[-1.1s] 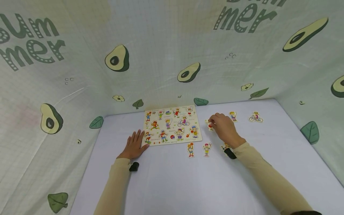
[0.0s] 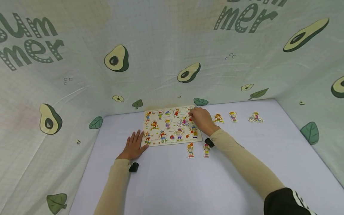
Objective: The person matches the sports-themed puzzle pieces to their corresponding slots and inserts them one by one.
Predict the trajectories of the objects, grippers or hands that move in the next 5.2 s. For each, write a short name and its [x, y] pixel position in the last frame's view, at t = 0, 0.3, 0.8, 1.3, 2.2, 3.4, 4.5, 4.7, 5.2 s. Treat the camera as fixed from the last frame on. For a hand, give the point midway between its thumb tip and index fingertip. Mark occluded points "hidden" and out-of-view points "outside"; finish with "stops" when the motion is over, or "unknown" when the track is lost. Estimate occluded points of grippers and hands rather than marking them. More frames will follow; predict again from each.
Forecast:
right hand: [191, 118] [188, 116] [186, 115] [190, 111] [193, 109] [190, 111] [216, 131] [221, 138] [229, 152]

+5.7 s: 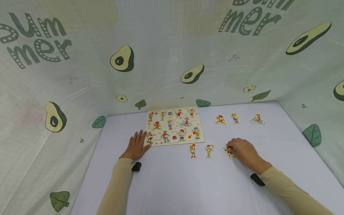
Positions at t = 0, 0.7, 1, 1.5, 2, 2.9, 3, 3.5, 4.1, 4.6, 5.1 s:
soccer player puzzle piece: [229, 152] [221, 141] [215, 135] [202, 127] [189, 119] [179, 116] [179, 115] stops
right hand: [231, 152] [224, 141] [217, 135] [202, 126] [190, 119] [180, 113] [180, 112] [180, 112] [179, 112] [181, 114] [195, 125]

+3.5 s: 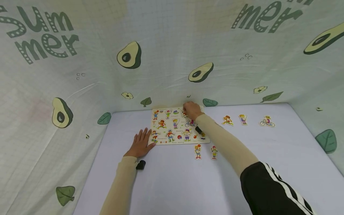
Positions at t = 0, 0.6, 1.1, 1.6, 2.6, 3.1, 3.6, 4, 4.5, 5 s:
green-shirted athlete puzzle piece: [214, 152] [214, 152] [214, 152] [214, 152] [214, 152] [215, 153] [213, 151] [210, 143] [201, 133] [187, 125]
right hand: [186, 111] [186, 111] [188, 113] [201, 125] [216, 157] [216, 156] [215, 153] [211, 145] [201, 135] [186, 125]

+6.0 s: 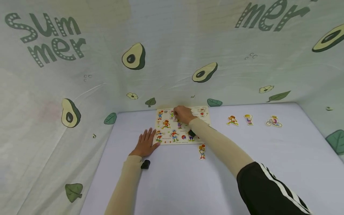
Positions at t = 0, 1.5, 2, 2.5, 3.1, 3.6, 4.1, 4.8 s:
right hand: [175, 117] [171, 114] [176, 119] [189, 134] [204, 152] [203, 158] [203, 157] [204, 154]

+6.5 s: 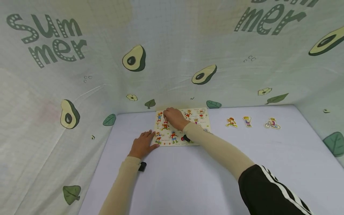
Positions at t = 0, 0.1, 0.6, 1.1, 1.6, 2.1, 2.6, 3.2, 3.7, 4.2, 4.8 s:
basketball player puzzle piece: [166, 118] [164, 118] [160, 117] stops
right hand: [165, 119] [164, 118] [161, 118] [161, 117] [158, 116] [159, 116] [159, 117] [175, 118] [205, 119] [228, 120] [234, 124]

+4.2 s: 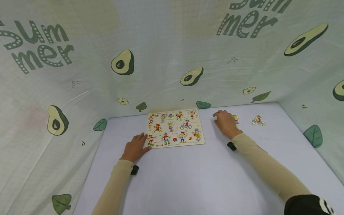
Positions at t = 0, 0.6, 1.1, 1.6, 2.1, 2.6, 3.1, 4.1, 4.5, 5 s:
runner puzzle piece: [220, 121] [220, 121] [219, 121] [219, 121] [219, 121] [209, 122] [191, 122] [164, 126] [158, 127] [156, 128]
right hand: [216, 119] [222, 123] [222, 121] [222, 120] [222, 120] [211, 121] [193, 123] [164, 126] [158, 126] [156, 127]

